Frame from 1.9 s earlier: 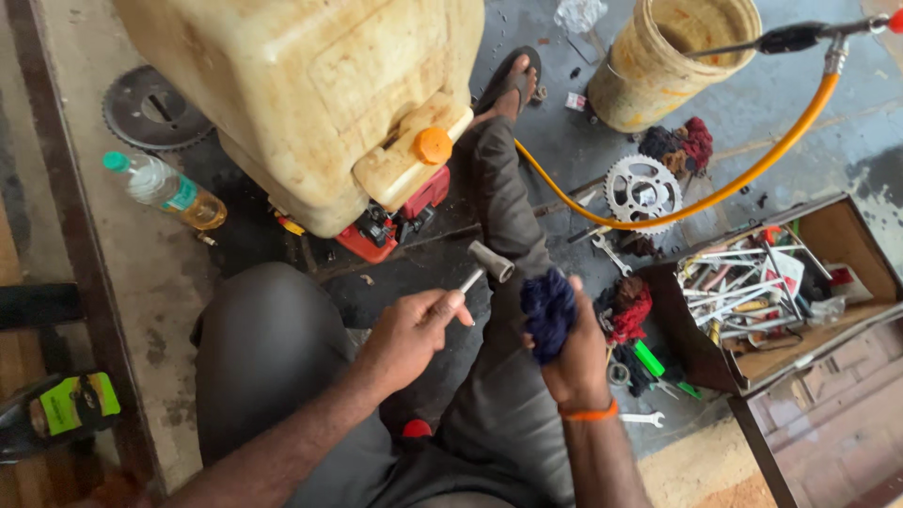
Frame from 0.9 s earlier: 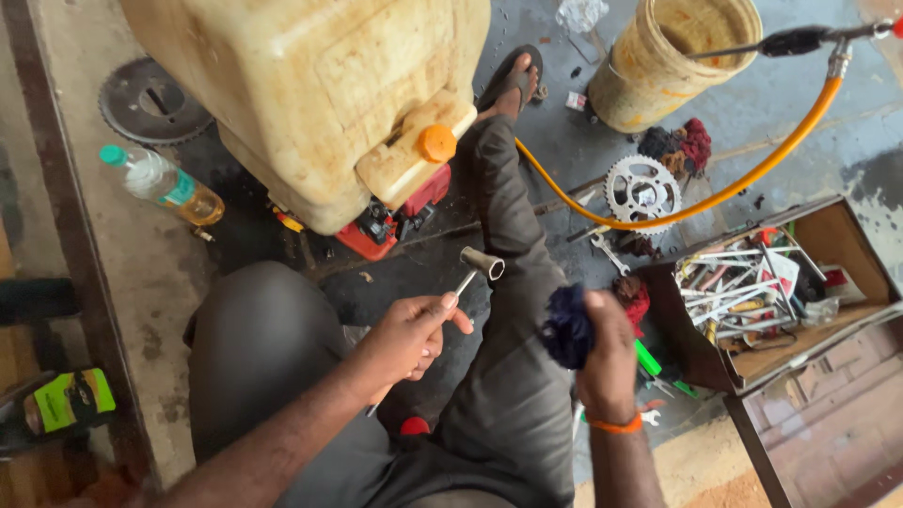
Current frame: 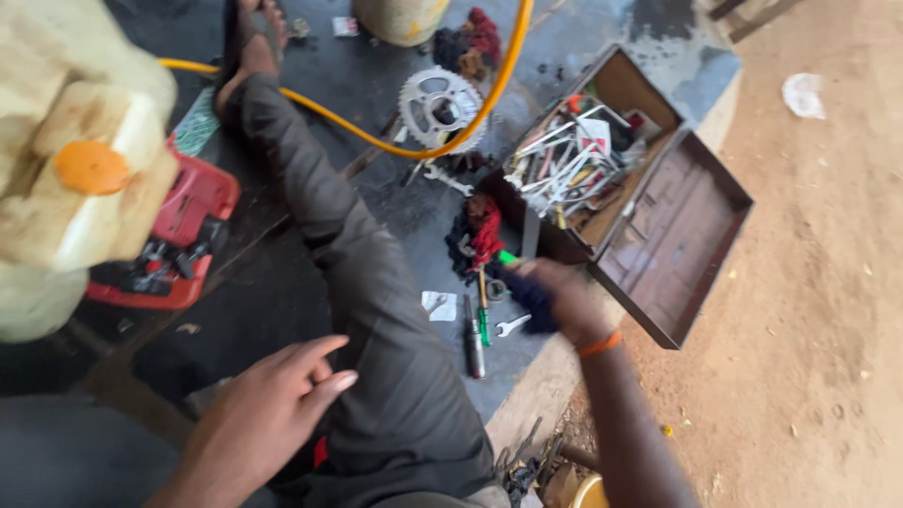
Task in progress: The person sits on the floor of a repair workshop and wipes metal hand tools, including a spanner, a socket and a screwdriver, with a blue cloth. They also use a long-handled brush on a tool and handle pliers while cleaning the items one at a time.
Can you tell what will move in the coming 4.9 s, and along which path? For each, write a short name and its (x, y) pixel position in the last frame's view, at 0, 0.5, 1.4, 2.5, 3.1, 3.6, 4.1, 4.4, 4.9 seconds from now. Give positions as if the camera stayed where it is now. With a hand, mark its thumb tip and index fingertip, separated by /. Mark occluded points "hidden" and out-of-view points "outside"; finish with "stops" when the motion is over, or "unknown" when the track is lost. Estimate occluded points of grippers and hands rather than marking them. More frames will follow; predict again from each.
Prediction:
dark blue cloth: (528, 298) (509, 274) hidden (317, 314) (363, 247) (371, 286) (357, 315) (414, 285) (365, 335)
thick steel impact screwdriver: (474, 343) (474, 343) hidden (284, 292) (312, 316) (323, 319) (302, 332) (301, 342) (296, 350)
left hand: (354, 377)/(343, 333) (381, 500)/(353, 425) outside (240, 282)/(301, 300) (296, 310)/(322, 334) (310, 315)/(319, 370) (309, 321)/(309, 343) (317, 332)/(312, 372) (326, 338)/(314, 343)
right hand: (535, 269)/(519, 271) (512, 245)/(505, 247) (471, 318)/(483, 313) (294, 282)/(301, 265) (376, 202)/(345, 226) (382, 231)/(375, 239) (362, 260)/(351, 273) (429, 221)/(408, 242) (366, 283)/(354, 293)

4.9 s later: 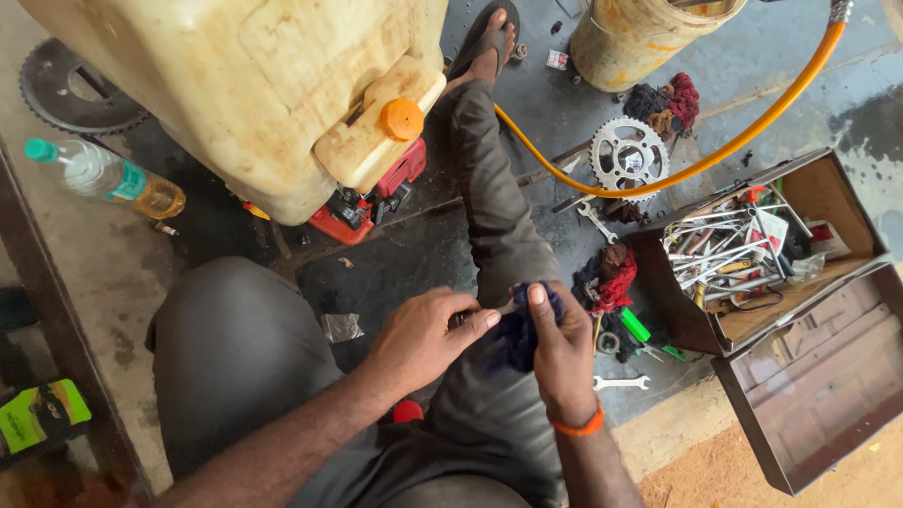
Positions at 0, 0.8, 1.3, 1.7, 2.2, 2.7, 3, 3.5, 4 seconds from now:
dark blue cloth: (519, 330) (506, 294) (528, 341) (480, 408) (692, 337) (637, 352) (595, 381) (569, 388) (449, 366)
thick steel impact screwdriver: (477, 316) (446, 295) (423, 287) (491, 298) (629, 278) (727, 263) stops
long yellow screwdriver with green handle: (597, 334) (597, 334) (597, 334) (597, 334) (597, 334) (597, 334) (597, 334) (586, 336) (471, 244)
left hand: (499, 318)/(477, 318) (439, 253)/(465, 273) (409, 242)/(442, 261) (442, 288)/(455, 287) (377, 275)/(392, 272) (376, 269)/(387, 264) (398, 278)/(408, 268) (416, 285)/(421, 274) (458, 283)/(470, 288)
right hand: (542, 286)/(521, 290) (546, 291)/(508, 272) (536, 305)/(505, 310) (484, 359)/(469, 353) (721, 297)/(707, 304) (659, 318)/(650, 322) (601, 356)/(612, 361) (571, 349)/(567, 356) (437, 357)/(439, 340)

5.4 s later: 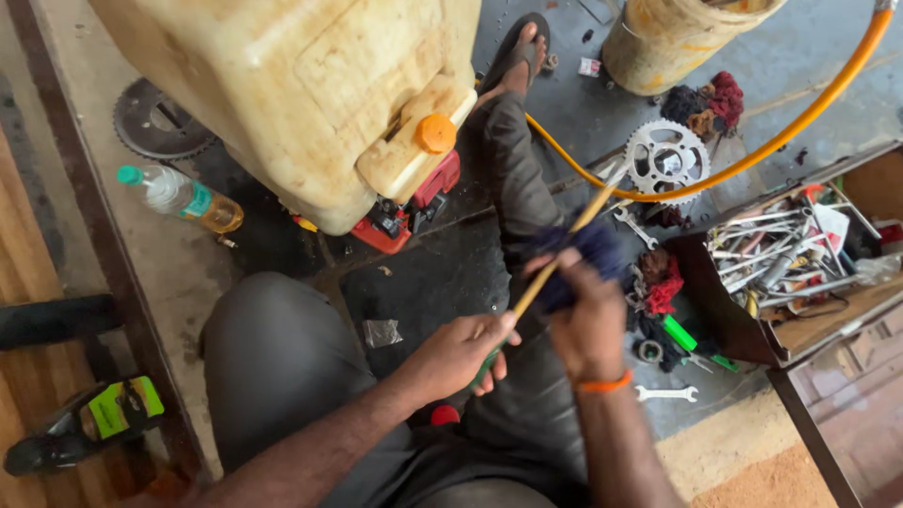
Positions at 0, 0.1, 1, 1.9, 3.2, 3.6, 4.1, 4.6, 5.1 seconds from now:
dark blue cloth: (576, 265) (630, 243) (539, 279) (500, 378) (474, 376) (514, 452) (640, 446) (753, 359) (638, 374)
long yellow screwdriver with green handle: (552, 268) (580, 259) (582, 226) (461, 213) (424, 224) (450, 257) (690, 324) (827, 294) (827, 294)
left hand: (502, 317)/(509, 351) (507, 317)/(513, 351) (514, 308)/(495, 298) (473, 241)/(483, 289) (411, 242)/(425, 307) (421, 237)/(447, 295) (476, 301)/(486, 303) (470, 302)/(477, 299) (489, 316)/(491, 308)
right hand: (562, 255)/(548, 252) (616, 236)/(596, 228) (543, 279)/(526, 272) (474, 381)/(467, 377) (482, 401)/(463, 383) (503, 418)/(483, 409) (651, 408)/(635, 420) (774, 332)/(770, 339) (633, 371)/(642, 365)

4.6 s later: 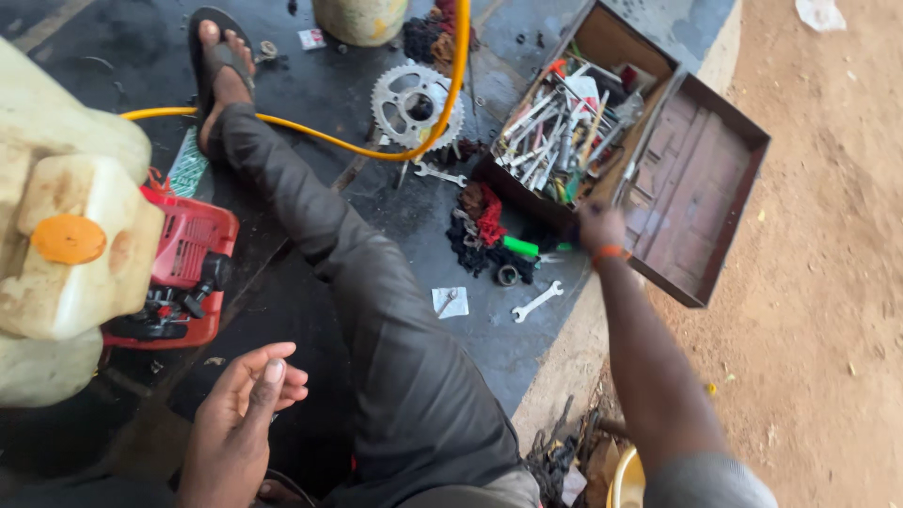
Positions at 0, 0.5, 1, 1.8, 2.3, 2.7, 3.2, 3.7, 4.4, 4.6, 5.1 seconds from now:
dark blue cloth: (576, 230) (508, 294) (539, 251) (510, 294) (509, 298) (513, 276) (401, 307) (314, 351) (382, 345) (294, 337) (345, 349)
small metal ring: (508, 275) (510, 284) (526, 219) hidden hidden hidden hidden hidden hidden hidden hidden
green-handled pliers: (556, 251) (556, 251) (556, 251) (556, 251) (495, 285) (472, 282) (327, 382) (255, 337) (210, 357) (244, 324) (258, 339)
bright green lighter: (521, 247) (521, 247) (521, 247) (521, 247) (499, 259) stops
left hand: (273, 365)/(291, 349) (299, 366)/(308, 349) (300, 363)/(308, 345) (303, 365)/(307, 349) (316, 361)/(319, 343) (341, 354)/(337, 336) (292, 320)/(354, 319) (224, 312)/(278, 309) (153, 304)/(209, 293) (222, 303)/(260, 291) (238, 303)/(233, 319)
right hand: (577, 201)/(579, 206) (503, 294)/(507, 283) (540, 216)/(534, 221) (512, 289)/(513, 273) (501, 273)/(504, 265) (503, 246)/(496, 241) (398, 247)/(382, 255) (296, 369)/(297, 356) (379, 369)/(363, 352) (315, 369)/(301, 319) (355, 374)/(331, 347)

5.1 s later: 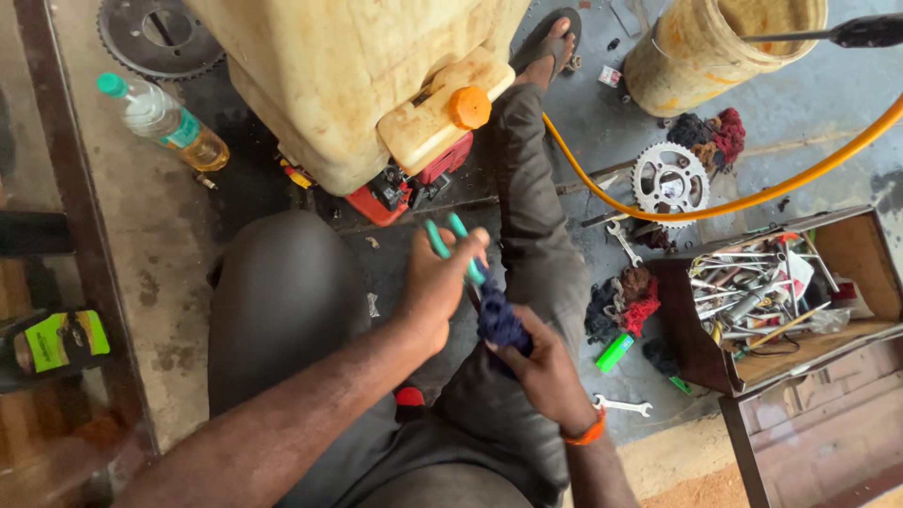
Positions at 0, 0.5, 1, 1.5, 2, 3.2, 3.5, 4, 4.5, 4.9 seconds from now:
dark blue cloth: (501, 323) (509, 298) (507, 282) (563, 299) (571, 323) (693, 377) (678, 374) (577, 408) (586, 390) (495, 363)
green-handled pliers: (464, 265) (475, 270) (475, 270) (485, 300) (472, 295) (776, 314) stops
silver open-ended spanner: (622, 405) (622, 405) (622, 405) (622, 405) (622, 405) (622, 405) (622, 405) (628, 413) (629, 353) (496, 289)
left hand: (485, 232)/(459, 238) (501, 243)/(472, 255) (494, 253)/(498, 253) (494, 262)/(502, 277) (495, 264)/(506, 291) (453, 280)/(454, 269) (457, 287)/(456, 272) (468, 301)/(466, 281) (481, 300)/(474, 280) (472, 236)/(492, 252)
right hand: (493, 348)/(492, 312) (483, 307)/(495, 283) (514, 305)/(517, 272) (582, 288)/(554, 277) (597, 302)/(573, 292) (736, 354)/(726, 351) (708, 355)/(696, 359) (598, 392)/(597, 416) (602, 355)/(592, 364) (475, 345)/(474, 342)

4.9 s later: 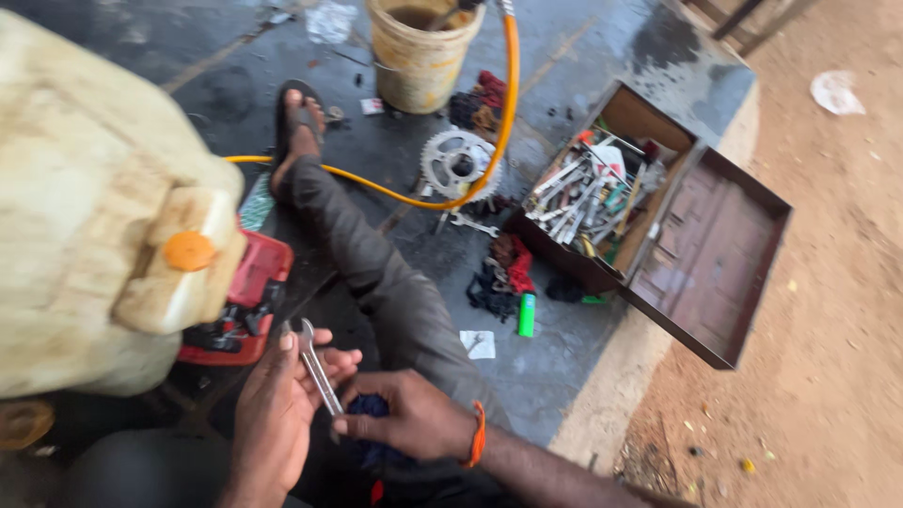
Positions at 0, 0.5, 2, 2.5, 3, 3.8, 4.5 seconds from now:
dark blue cloth: (372, 426) (330, 359) (383, 339) (365, 408) (399, 347) (454, 289) (401, 391)
silver open-ended spanner: (319, 374) (313, 423) (353, 336) (293, 373) (323, 363) (304, 396) (278, 379)
left hand: (284, 338)/(323, 331) (305, 354)/(339, 346) (362, 363)/(365, 383) (292, 335)/(347, 323) (318, 330)/(350, 311) (323, 346)/(362, 340) (286, 344)/(295, 337)
right hand: (340, 429)/(346, 422) (308, 352)/(305, 332) (366, 320)/(362, 318) (348, 406)/(340, 403) (379, 356)/(381, 355) (463, 265)/(453, 242) (387, 392)/(382, 372)

